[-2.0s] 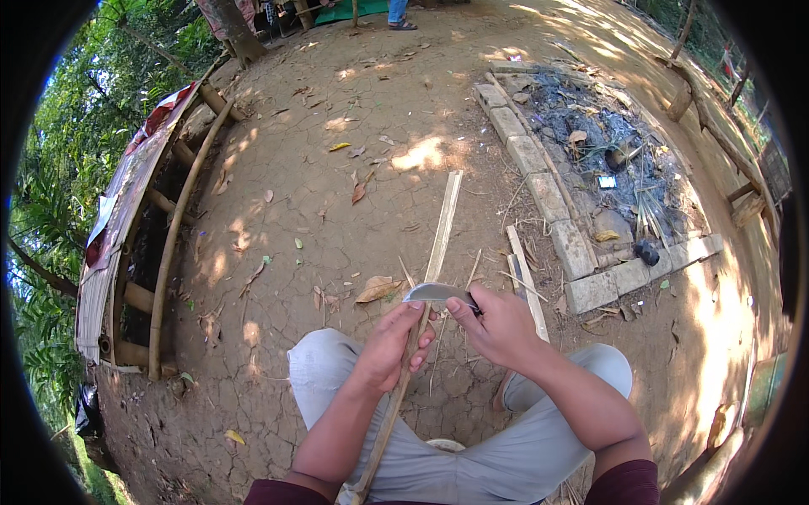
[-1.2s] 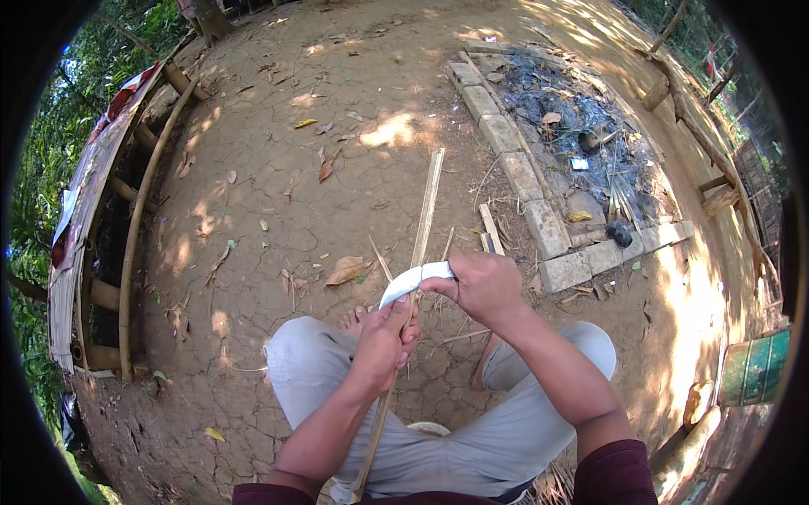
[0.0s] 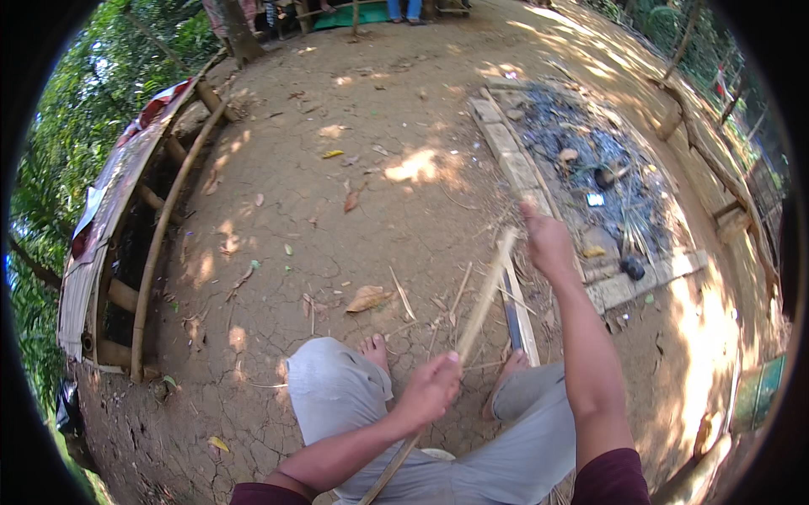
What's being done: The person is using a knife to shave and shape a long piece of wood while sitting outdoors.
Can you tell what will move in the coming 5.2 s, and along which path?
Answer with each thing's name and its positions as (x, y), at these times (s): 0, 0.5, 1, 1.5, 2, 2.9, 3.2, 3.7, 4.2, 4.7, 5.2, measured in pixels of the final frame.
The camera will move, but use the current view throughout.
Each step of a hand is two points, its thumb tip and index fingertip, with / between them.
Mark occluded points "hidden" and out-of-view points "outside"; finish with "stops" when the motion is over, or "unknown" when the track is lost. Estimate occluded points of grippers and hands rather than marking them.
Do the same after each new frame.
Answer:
long bamboo strip: (458, 357) (437, 348) (437, 346) (439, 348) (426, 350) (430, 359) (419, 366) (423, 365) (421, 368) (440, 367) (441, 358)
curved knife with dark handle: (531, 212) (474, 259) (491, 260) (494, 271) (442, 327) (448, 333) (434, 342) (435, 339) (439, 337) (498, 247) (473, 292)
left hand: (452, 355)/(457, 376) (438, 340)/(448, 355) (437, 347)/(444, 360) (433, 339)/(453, 340) (431, 340)/(434, 336) (431, 341)/(439, 337) (425, 342)/(429, 338) (427, 347)/(426, 332) (426, 343)/(429, 339) (442, 350)/(444, 365) (435, 344)/(442, 372)
right hand: (522, 209)/(533, 236) (474, 267)/(500, 282) (489, 266)/(515, 280) (478, 273)/(484, 289) (438, 339)/(463, 340) (446, 343)/(459, 339) (431, 352)/(454, 348) (433, 350)/(456, 344) (435, 347)/(460, 341) (496, 260)/(511, 276) (468, 302)/(488, 308)

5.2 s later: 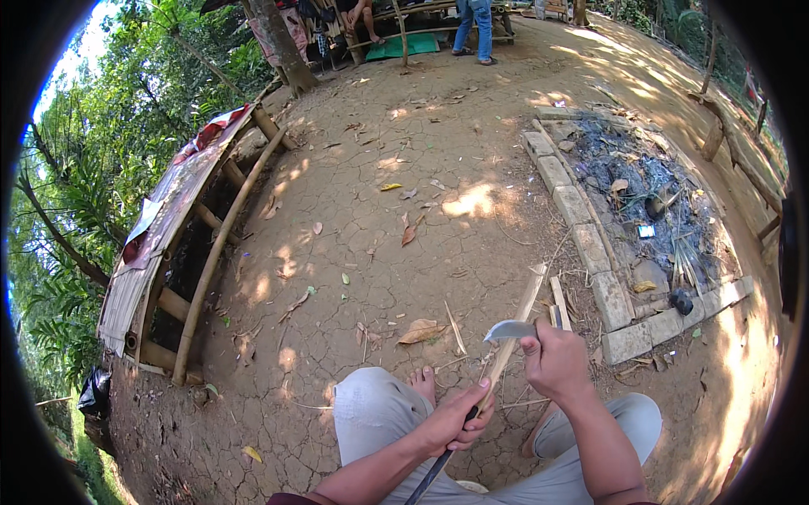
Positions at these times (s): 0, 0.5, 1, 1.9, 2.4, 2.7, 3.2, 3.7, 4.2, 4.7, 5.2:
curved knife with dark handle: (522, 330) (523, 325) (497, 358) (499, 351) (482, 375) (488, 362) (512, 329) (500, 350) (534, 296) (521, 318) (516, 318)
right hand: (516, 338)/(536, 345) (520, 333)/(541, 341) (495, 365)/(519, 366) (498, 357)/(521, 362) (481, 384)/(509, 385) (487, 370)/(513, 374) (512, 336)/(530, 347) (500, 356)/(521, 365) (542, 302)/(555, 318) (521, 324)/(542, 333) (519, 324)/(535, 337)

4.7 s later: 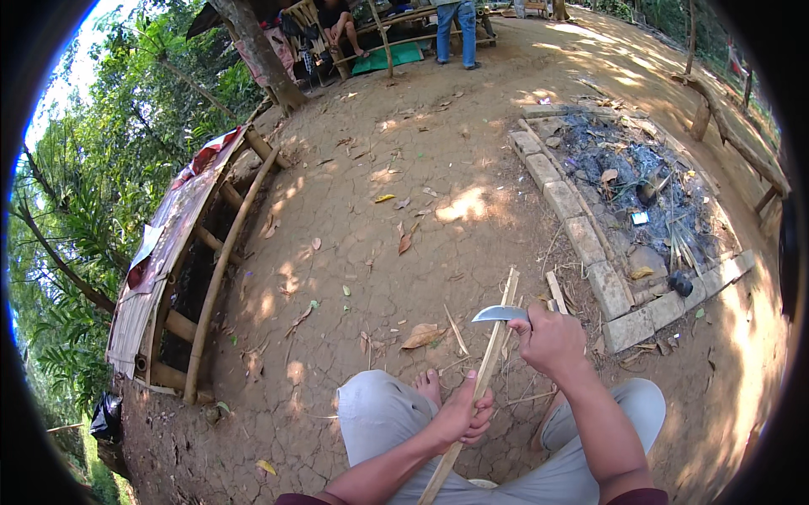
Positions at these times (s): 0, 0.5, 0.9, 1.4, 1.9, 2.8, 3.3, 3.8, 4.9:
long bamboo strip: (480, 385) (478, 387) (481, 385) (475, 383) (478, 381) (462, 388) (463, 396) stops
curved knife with dark handle: (512, 313) (507, 313) (510, 310) (489, 346) (491, 341) (479, 364) (474, 370) (487, 346) (490, 341)
left hand: (473, 371)/(480, 408) (471, 367)/(485, 402) (478, 366)/(495, 398) (472, 364)/(491, 389) (477, 375)/(494, 376) (459, 372)/(473, 391) (461, 377)/(474, 393) (470, 362)/(481, 380) (467, 370)/(479, 388)
right hand: (511, 318)/(534, 326) (510, 319)/(528, 331) (512, 316)/(529, 333) (487, 354)/(512, 359) (489, 350)/(512, 356) (476, 373)/(501, 372) (471, 376)/(500, 376) (486, 352)/(513, 350) (490, 350)/(512, 355)

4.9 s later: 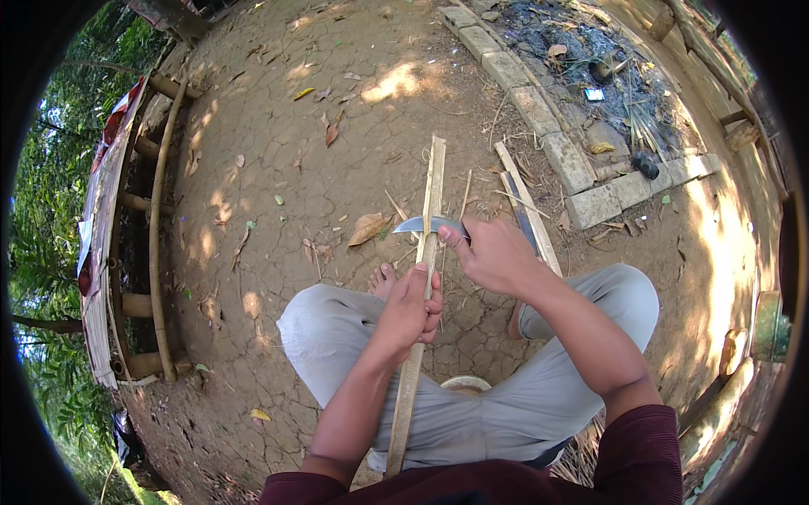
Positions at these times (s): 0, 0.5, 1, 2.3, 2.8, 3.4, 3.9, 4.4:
long bamboo strip: (422, 297) (418, 290) (423, 292) (423, 280) (427, 296) (462, 303) (429, 291) (397, 303)
curved knife with dark handle: (442, 225) (427, 248) (433, 218) (448, 222) (436, 262) (512, 142) (462, 195) (409, 210)
left hand: (421, 265)/(439, 285) (412, 254)/(433, 275) (422, 261)/(441, 281) (422, 274)/(436, 294) (426, 279)/(442, 300) (447, 302)/(455, 319) (423, 277)/(447, 291) (353, 331)/(395, 326)
right hand: (444, 236)/(472, 240) (443, 258)/(473, 258) (444, 228)/(478, 228) (449, 232)/(484, 221) (453, 266)/(492, 264) (521, 152)/(540, 186) (458, 226)/(485, 238) (400, 245)/(397, 260)

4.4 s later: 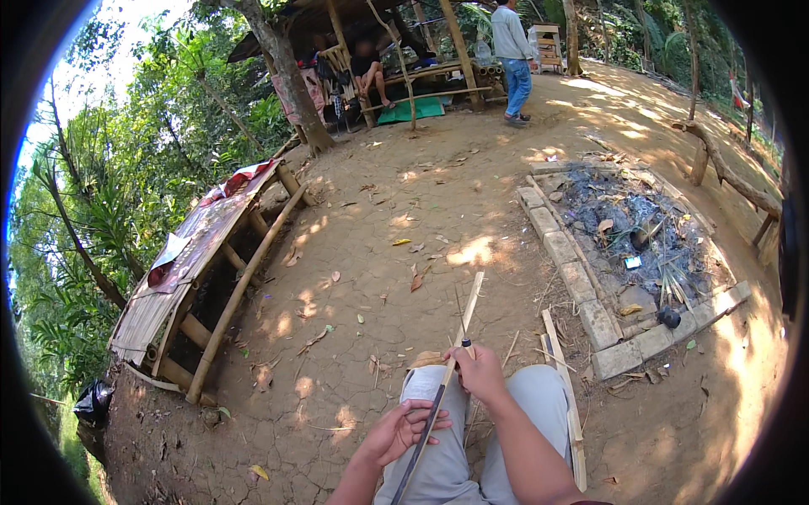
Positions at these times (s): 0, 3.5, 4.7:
long bamboo strip: (441, 389) (455, 382) (464, 388)
curved knife with dark handle: (464, 331) (493, 323) (489, 373)
left hand: (405, 399)/(434, 407) (201, 372)/(245, 354) (469, 363)/(478, 370)
right hand: (453, 350)/(449, 361) (477, 348)/(458, 351) (481, 381)/(506, 382)

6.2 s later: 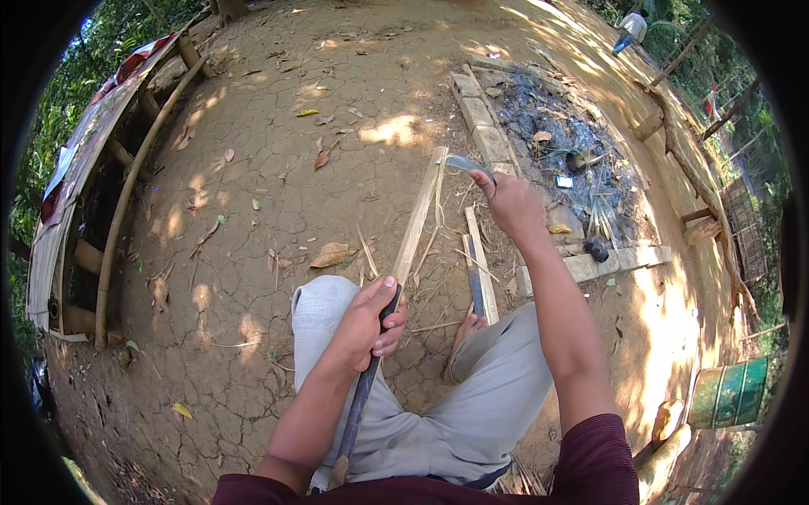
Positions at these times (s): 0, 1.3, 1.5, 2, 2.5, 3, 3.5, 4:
long bamboo strip: (392, 300) (386, 299) (390, 297) (390, 296) (391, 300) (391, 303) (389, 312) (385, 317)
curved knife with dark handle: (475, 168) (440, 174) (448, 172) (439, 166) (441, 183) (458, 175) (462, 173) (424, 203)
left hand: (390, 278)/(399, 301) (397, 279)/(394, 307) (402, 284)/(400, 307) (402, 281)/(400, 307) (402, 283)/(398, 306) (403, 281)/(396, 305) (392, 302)/(387, 327) (392, 303)/(389, 332)
right hand: (470, 175)/(497, 199) (446, 178)/(462, 204) (450, 180)/(458, 212) (449, 178)/(466, 198) (449, 186)/(464, 198) (457, 178)/(479, 187) (492, 169)/(506, 186) (446, 203)/(460, 232)

